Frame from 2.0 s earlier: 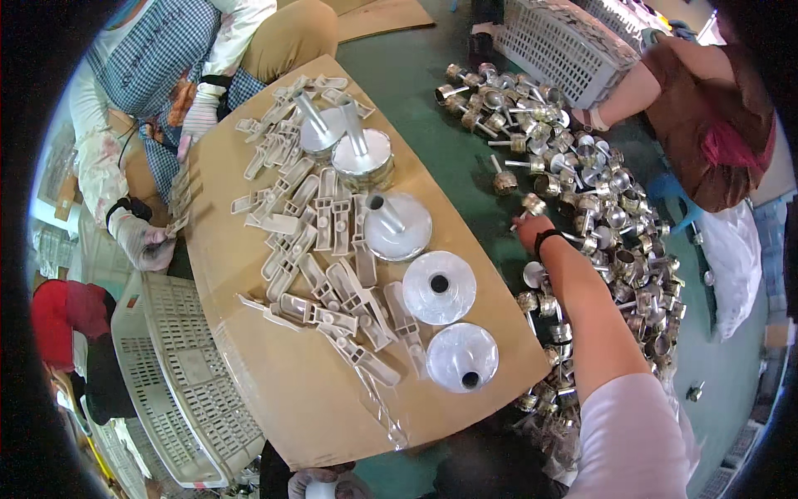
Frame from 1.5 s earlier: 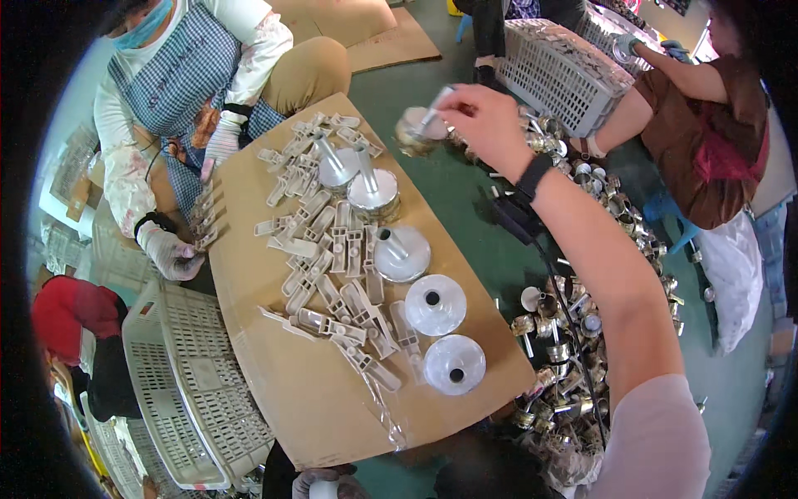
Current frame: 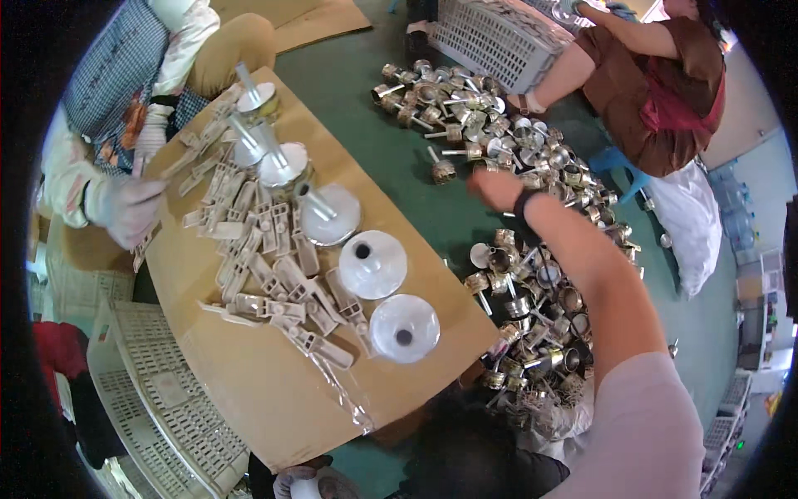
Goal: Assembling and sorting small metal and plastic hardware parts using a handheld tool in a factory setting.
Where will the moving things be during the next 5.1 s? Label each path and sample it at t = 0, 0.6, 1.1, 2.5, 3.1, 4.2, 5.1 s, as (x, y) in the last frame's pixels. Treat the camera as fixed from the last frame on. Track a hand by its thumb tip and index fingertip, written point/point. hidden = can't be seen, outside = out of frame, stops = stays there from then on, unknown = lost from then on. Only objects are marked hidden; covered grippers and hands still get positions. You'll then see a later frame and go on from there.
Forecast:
metal cup with stem: hidden (485, 225) hidden (290, 121) (308, 142) stops
metal cup with stem: hidden hidden hidden (265, 102) (276, 120) stops
metal cup with stem: hidden hidden hidden hidden hidden (470, 286) (258, 101)
roll of clear tape: (303, 489) hidden hidden (300, 488) hidden (313, 493) (326, 491)
left hand: (283, 486)/(304, 484) (269, 469)/(290, 468) (270, 478)/(292, 477) (286, 482)/(304, 480) (284, 463)/(301, 461) (292, 490)/(306, 485) (308, 487)/(326, 486)
right hand: (481, 196)/(472, 193) (478, 233)/(483, 228) (439, 276)/(446, 271) (265, 105)/(273, 93) (503, 260)/(501, 259) (464, 304)/(465, 294) (289, 116)/(299, 106)

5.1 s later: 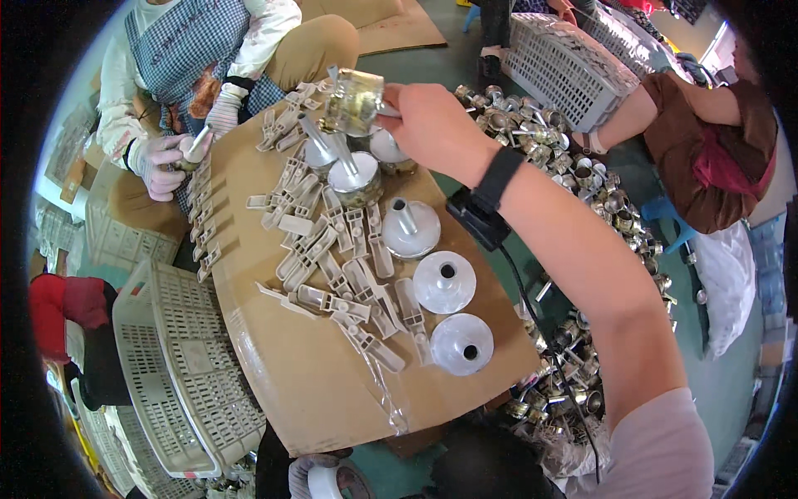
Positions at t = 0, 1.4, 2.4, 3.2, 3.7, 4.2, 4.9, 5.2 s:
metal cup with stem: (354, 102) (323, 93) stops
roll of clear tape: (334, 483) (361, 449) (351, 441) (370, 446) (364, 443) (354, 447) (352, 454) (352, 455)
serrated metal tape cutter: hidden (409, 408) (409, 408) (423, 407) outside (409, 476) (436, 424) (416, 475)
left hand: (318, 476)/(335, 478) (337, 425)/(344, 417) (351, 427)/(350, 414) (349, 420)/(352, 409) (357, 424)/(354, 410) (345, 427)/(347, 416) (352, 441)/(340, 420) (338, 431)/(345, 422)
right hand: (381, 123)/(391, 115) (497, 460)/(502, 437) (468, 420)/(468, 405) (433, 407)/(439, 400) outside/(564, 419) (412, 490)/(423, 466) (437, 437)/(435, 419) (406, 494)/(405, 482)

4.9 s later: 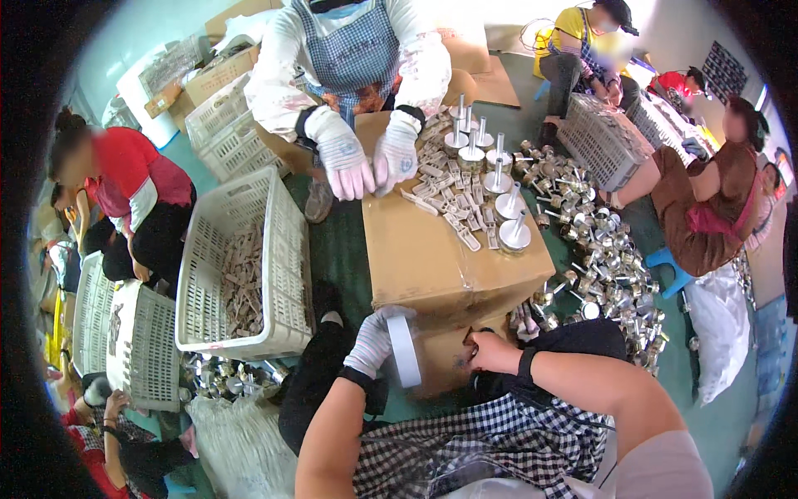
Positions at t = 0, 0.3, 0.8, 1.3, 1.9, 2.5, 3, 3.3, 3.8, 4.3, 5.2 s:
roll of clear tape: (403, 351) (403, 351) (396, 347) (405, 369) stops
serrated metal tape cutter: (471, 349) (467, 345) (417, 406) (422, 423) stops
left hand: (409, 336)/(406, 316) (402, 323)/(409, 319) (400, 323)/(405, 318) (418, 359)/(417, 342) (405, 351)/(408, 339) (402, 347)/(409, 340) (411, 354)/(408, 338) (411, 355)/(409, 339) (411, 355)/(408, 339) (410, 354)/(408, 338) (401, 345)/(410, 344)
right hand: (467, 366)/(468, 351) (450, 371)/(451, 361) (419, 422)/(409, 421) (430, 436)/(419, 436) stops

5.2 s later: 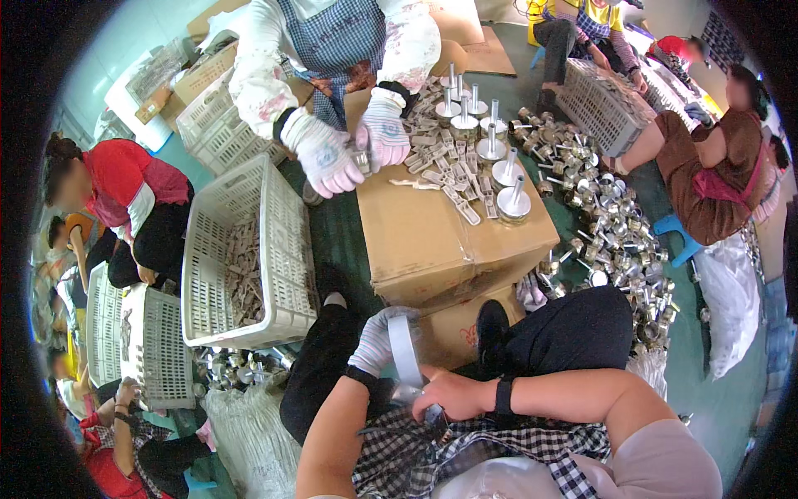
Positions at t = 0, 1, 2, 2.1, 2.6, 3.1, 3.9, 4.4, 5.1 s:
roll of clear tape: (404, 349) (424, 349) (424, 352) (428, 351) (435, 323) (384, 230) (363, 231) (360, 239) (358, 244)
serrated metal tape cutter: (421, 404) (449, 280) (488, 255) (505, 246) (527, 236) hidden hidden hidden (337, 362)
left hand: (404, 322)/(413, 321) (435, 332)/(431, 317) (430, 333)/(432, 314) (440, 337)/(440, 315) (453, 307)/(452, 284) (417, 189)/(426, 189) (369, 203)/(370, 196) (363, 214)/(355, 196) (357, 222)/(362, 216)
right hand: (438, 416)/(423, 420) (437, 310)/(449, 292) (492, 263)/(492, 266) (509, 251)/(505, 256) (523, 251)/(516, 251) (409, 317)/(395, 290) (351, 436)/(342, 380) (354, 461)/(347, 406) (365, 459)/(345, 408)

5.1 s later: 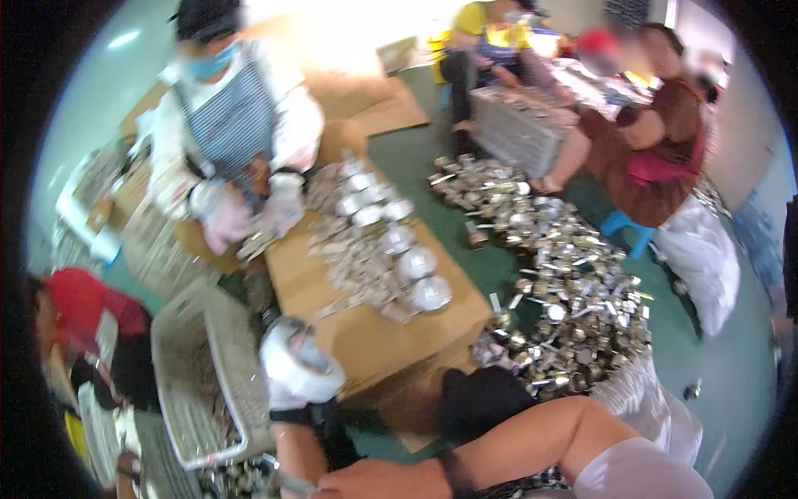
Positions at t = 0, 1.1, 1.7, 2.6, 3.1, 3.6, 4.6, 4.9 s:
roll of clear tape: (302, 362) (341, 330) (344, 332) (342, 332) (342, 327) (334, 333) (320, 337) (318, 338)
serrated metal tape cutter: (299, 487) (390, 478) (390, 479) (393, 482) (403, 479) (389, 488) (352, 378) (349, 366)
left hand: (295, 343)/(299, 334) (326, 308)/(316, 297) (312, 306)/(316, 299) (326, 308)/(318, 298) (331, 304)/(320, 292) (305, 307)/(313, 298) (309, 309)/(309, 299) (300, 306)/(304, 296)
right hand: outside (396, 498)/(369, 479) (401, 492)/(375, 478) (408, 487)/(384, 478) (413, 480)/(390, 474) (411, 488)/(387, 485) (362, 395)/(347, 373) (356, 384)/(345, 367)

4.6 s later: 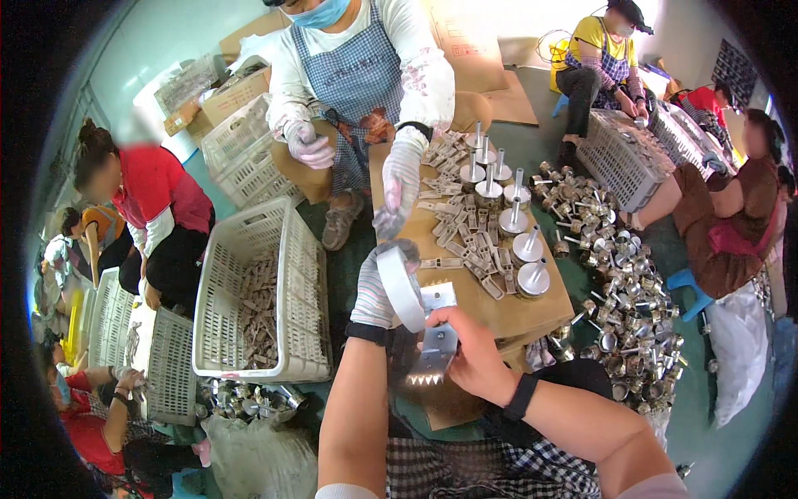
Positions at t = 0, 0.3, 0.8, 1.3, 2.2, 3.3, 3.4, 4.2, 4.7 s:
roll of clear tape: (401, 288) (400, 289) (390, 295) (394, 391) (399, 395) (412, 386) (412, 385) (411, 392) (411, 392)
serrated metal tape cutter: (435, 334) (432, 323) (417, 347) (433, 446) (431, 446) (442, 433) stops
left hand: (401, 258)/(403, 249) (393, 252)/(400, 244) (408, 271)/(407, 254) (406, 369)/(409, 355) (388, 358)/(402, 361) (393, 355)/(403, 354) (393, 354)/(404, 353) (400, 363)/(410, 360) (400, 364)/(412, 361)
right hand: (436, 354)/(433, 328) (431, 343)/(430, 322) (418, 363)/(415, 359) (434, 452)/(427, 451) (437, 449)/(428, 448) (447, 437)/(440, 436) stops

